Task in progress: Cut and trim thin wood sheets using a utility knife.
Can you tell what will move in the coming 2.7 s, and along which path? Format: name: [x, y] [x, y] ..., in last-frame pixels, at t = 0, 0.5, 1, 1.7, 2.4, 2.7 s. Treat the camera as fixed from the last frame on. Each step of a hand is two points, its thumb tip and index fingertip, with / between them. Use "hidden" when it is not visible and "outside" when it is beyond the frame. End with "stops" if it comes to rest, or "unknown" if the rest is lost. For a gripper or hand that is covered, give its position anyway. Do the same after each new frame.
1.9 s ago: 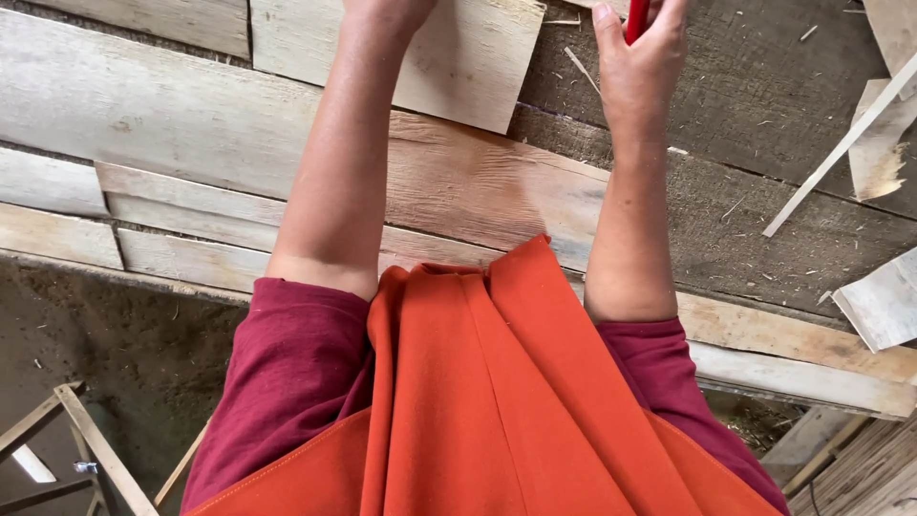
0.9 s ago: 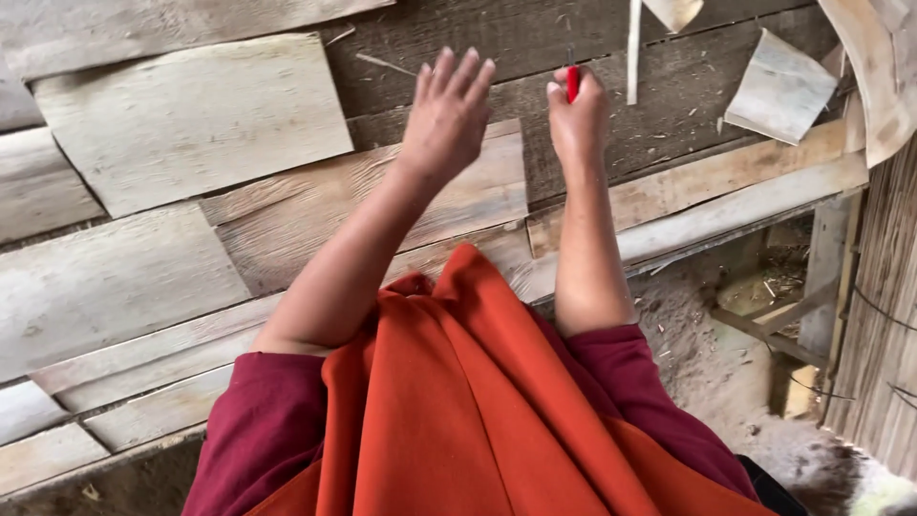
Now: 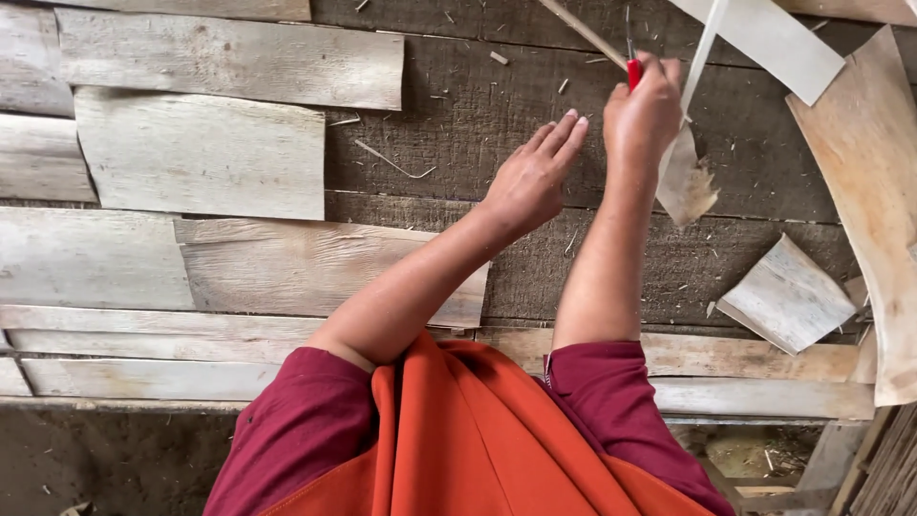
red utility knife: [633, 69] [650, 136] [309, 268] [319, 264] [306, 264] [301, 265]
wooden straightedge slat: [585, 32] [636, 69] [261, 194] [307, 148] [311, 161] [308, 170]
left hand: [545, 182]/[584, 124] [512, 183]/[504, 127] [262, 192]/[268, 178] [294, 121]/[290, 75] [309, 111]/[299, 64] [303, 112]/[300, 75]
right hand: [627, 86]/[640, 63] [623, 90]/[656, 75] [268, 279]/[303, 218] [299, 268]/[334, 223] [290, 263]/[323, 220] [284, 262]/[319, 217]

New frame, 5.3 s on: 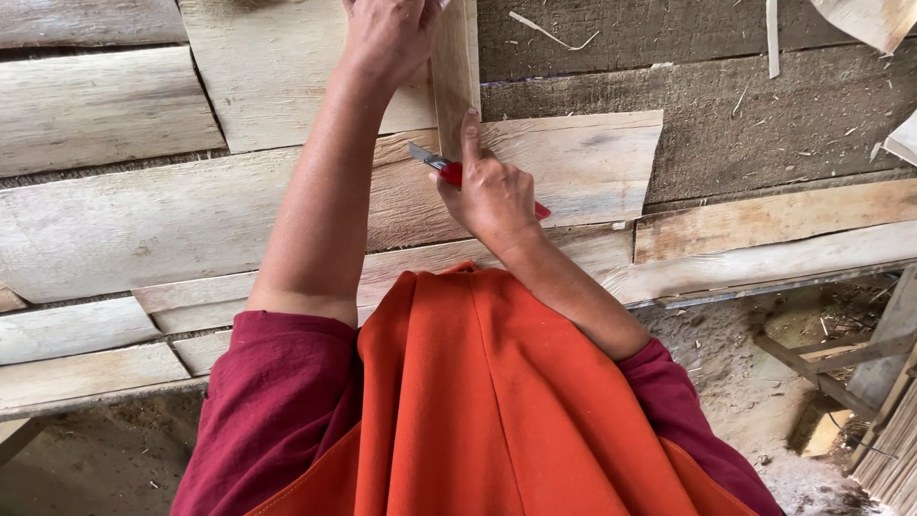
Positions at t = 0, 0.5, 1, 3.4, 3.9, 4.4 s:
red utility knife: [456, 173] [475, 147] [462, 152] [505, 87] [473, 79] [509, 41]
right hand: [435, 180]/[472, 111] [465, 165]/[464, 113] [460, 160]/[451, 105] [475, 88]/[485, 63] [437, 112]/[479, 65] [498, 9]/[500, 22]

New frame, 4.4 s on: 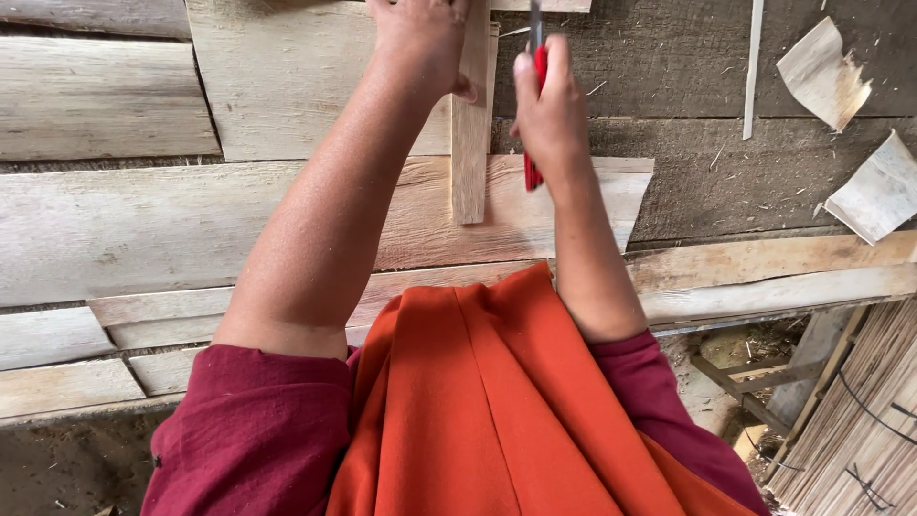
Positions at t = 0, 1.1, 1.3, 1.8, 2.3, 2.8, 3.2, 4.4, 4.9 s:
red utility knife: [537, 89] [513, 86] [515, 98] [553, 39] [566, 13] [562, 6] [548, 44] [504, 118] [508, 95]
right hand: [530, 59]/[529, 70] outside outside [535, 21]/outside [547, 26]/outside [553, 23]/outside [541, 0]/outside [460, 75]/[504, 58] outside

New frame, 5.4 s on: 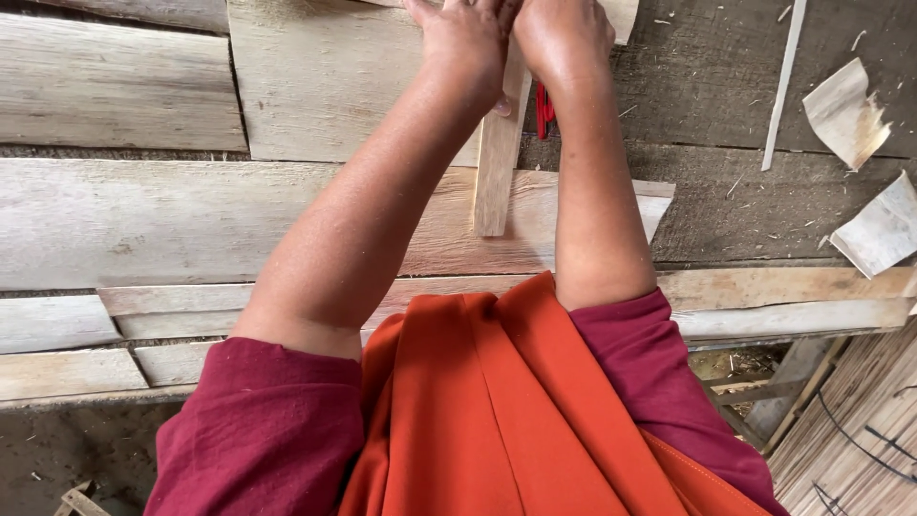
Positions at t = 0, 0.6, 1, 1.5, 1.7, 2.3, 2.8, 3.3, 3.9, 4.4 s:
red utility knife: [543, 106] [616, 69] [623, 84] [620, 85] [574, 92] [542, 103] [535, 140] [530, 157] [620, 82] [619, 78]
left hand: [515, 119]/outside [516, 124]/outside [510, 123]/outside [508, 124]/outside [510, 121]/outside [511, 121]/outside [508, 125]/[502, 10] [506, 127]/[484, 35] [510, 125]/outside [511, 120]/outside
right hand: [545, 3]/[534, 7] [619, 22]/[653, 1] [616, 34]/[627, 37] [619, 28]/[628, 33] [601, 4]/[588, 21] outside [538, 29]/[531, 44] [503, 82]/[539, 71] [622, 32]/outside [623, 32]/outside

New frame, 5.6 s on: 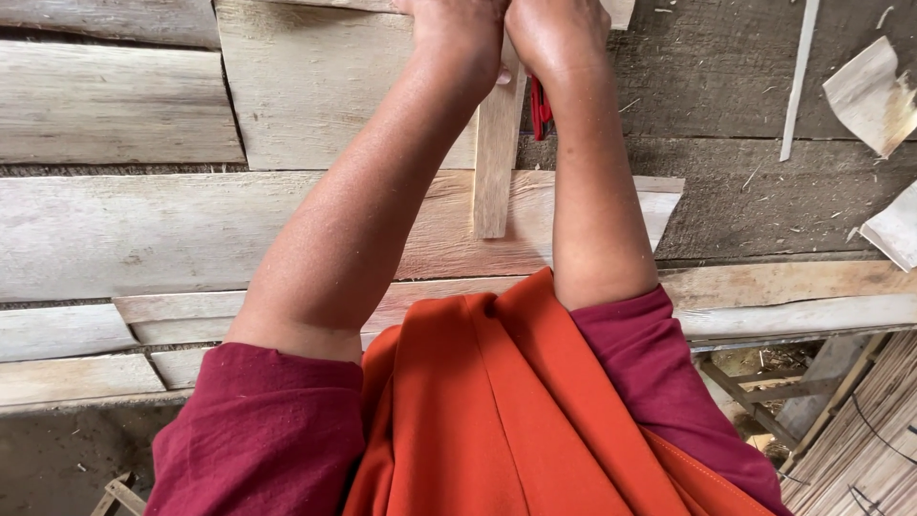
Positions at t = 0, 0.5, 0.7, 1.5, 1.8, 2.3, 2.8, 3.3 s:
red utility knife: [539, 103] [534, 150] [537, 156] [544, 105] [534, 133] [615, 65] [523, 102] [549, 153]
left hand: [510, 87]/[487, 26] [499, 86]/[483, 38] [493, 79]/[481, 37] unknown
right hand: [535, 7]/[520, 6] [527, 60]/[536, 50] [528, 56]/[537, 58] [543, 4]/[526, 2] [535, 27]/[530, 26] [608, 21]/[648, 14] [476, 113]/[532, 73] [546, 122]/[557, 111]

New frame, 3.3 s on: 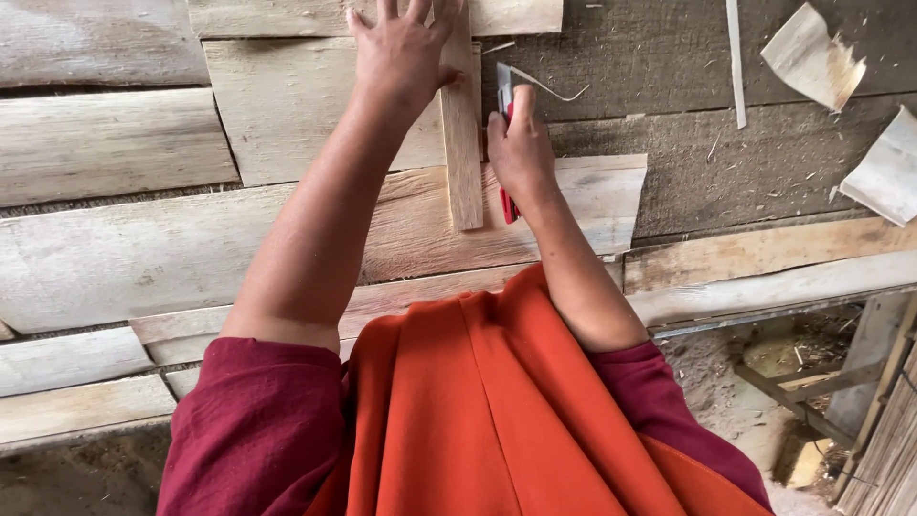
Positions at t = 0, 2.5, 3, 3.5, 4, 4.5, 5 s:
red utility knife: [507, 143] [499, 195] [498, 233] [507, 251] [491, 140] [496, 171] [504, 252]
wooden straightedge slat: [460, 115] [463, 137] [464, 148] stops
left hand: [465, 81]/outside [472, 147]/[456, 41] [469, 163]/[442, 105] [468, 158]/[443, 70] [470, 153]/[456, 36] [464, 151]/[456, 40] [468, 165]/[444, 70]
right hand: [500, 116]/[508, 105] [456, 127]/[483, 129] [494, 179]/[486, 161] [494, 191]/[500, 184] [479, 82]/[488, 76] [475, 110]/[481, 98] [487, 182]/[489, 177]

